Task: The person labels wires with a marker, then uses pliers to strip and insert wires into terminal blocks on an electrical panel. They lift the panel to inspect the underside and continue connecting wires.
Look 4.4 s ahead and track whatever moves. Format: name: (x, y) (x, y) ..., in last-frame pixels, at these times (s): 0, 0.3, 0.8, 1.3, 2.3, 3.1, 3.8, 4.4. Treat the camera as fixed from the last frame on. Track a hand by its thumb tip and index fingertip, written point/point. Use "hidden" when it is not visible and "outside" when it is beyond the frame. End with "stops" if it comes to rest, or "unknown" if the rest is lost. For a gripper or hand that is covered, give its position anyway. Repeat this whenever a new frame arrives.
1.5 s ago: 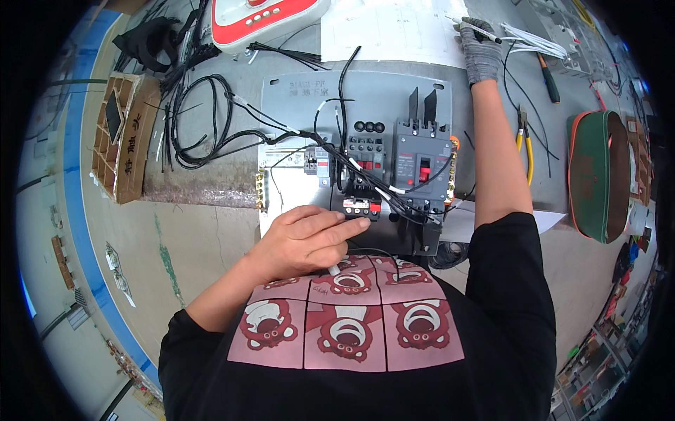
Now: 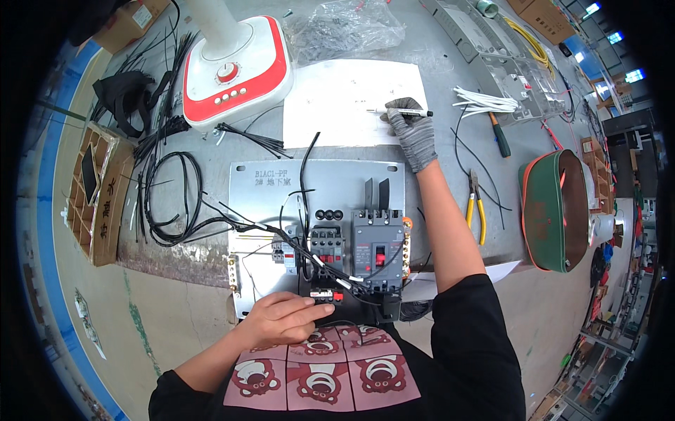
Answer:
white marker pen: (403, 112) (401, 113) (400, 113) (400, 113) (403, 113) (415, 104) (406, 107) (400, 111)
right hand: (388, 109)/(387, 108) (387, 113)/(386, 110) (385, 112)/(385, 110) (384, 113)/(385, 112) (386, 112)/(386, 111) (403, 101)/(400, 100) (390, 106)/(390, 106) (384, 112)/(384, 109)

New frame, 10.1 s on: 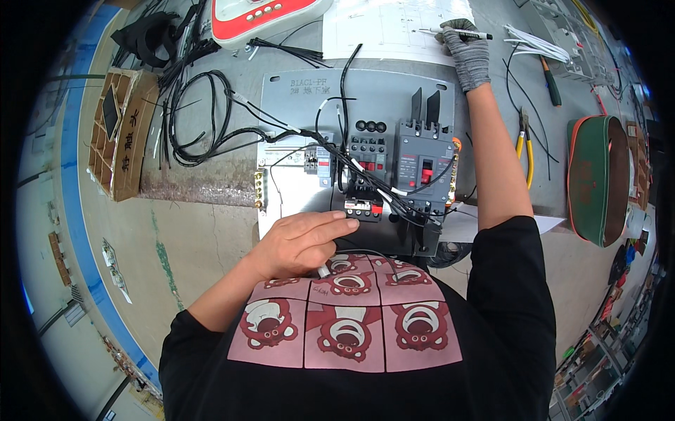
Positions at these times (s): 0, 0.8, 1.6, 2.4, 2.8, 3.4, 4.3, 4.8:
white marker pen: (460, 33) (462, 33) (462, 33) (461, 33) (458, 34) (483, 46) stops
white marker cap: (323, 270) (323, 271) (323, 270) (323, 270) (320, 267) (294, 226) (319, 265) (318, 265)
left hand: (329, 243)/(324, 247) (330, 241)/(327, 244) (330, 241)/(328, 245) (332, 240)/(328, 245) (330, 242)/(323, 245) (305, 216)/(305, 213) (325, 236)/(322, 238) (325, 238)/(322, 240)
right hand: (444, 29)/(442, 28) (446, 29)/(444, 28) (446, 30)/(444, 29) (446, 30)/(443, 29) (440, 30)/(440, 30) (471, 38)/(470, 38) (477, 36)/(475, 33) (473, 36)/(472, 33)

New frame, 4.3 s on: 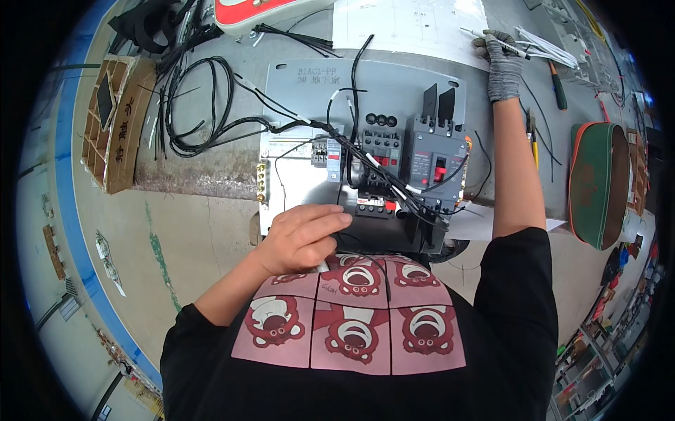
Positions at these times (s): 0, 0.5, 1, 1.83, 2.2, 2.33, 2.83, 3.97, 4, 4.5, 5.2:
white marker cap: (322, 266) (321, 267) (321, 266) (322, 267) (322, 267) (322, 267) (319, 265) (293, 166) (293, 163) (302, 149) (322, 256)
black wire bundle with white labels: (328, 128) (328, 128) (328, 128) (328, 128) (328, 128) (328, 128) (328, 128) (327, 135) (329, 133) (333, 124) (326, 110)
left hand: (329, 236)/(327, 239) (329, 239)/(326, 241) (329, 238)/(326, 241) (330, 238)/(327, 241) (331, 238)/(327, 241) (330, 237)/(327, 240) (330, 239)/(327, 238) (319, 156)/(322, 156) (319, 154)/(323, 153) (325, 142)/(328, 141) (326, 237)/(324, 237)
right hand: (487, 37)/(485, 33) (484, 37)/(482, 33) (484, 36)/(482, 34) (485, 37)/(482, 34) (484, 36)/(482, 34) (484, 37)/(481, 34) (485, 36)/(482, 33) (484, 36)/(482, 32) (484, 36)/(482, 32) (482, 34)/(480, 31) (478, 23)/(478, 23)

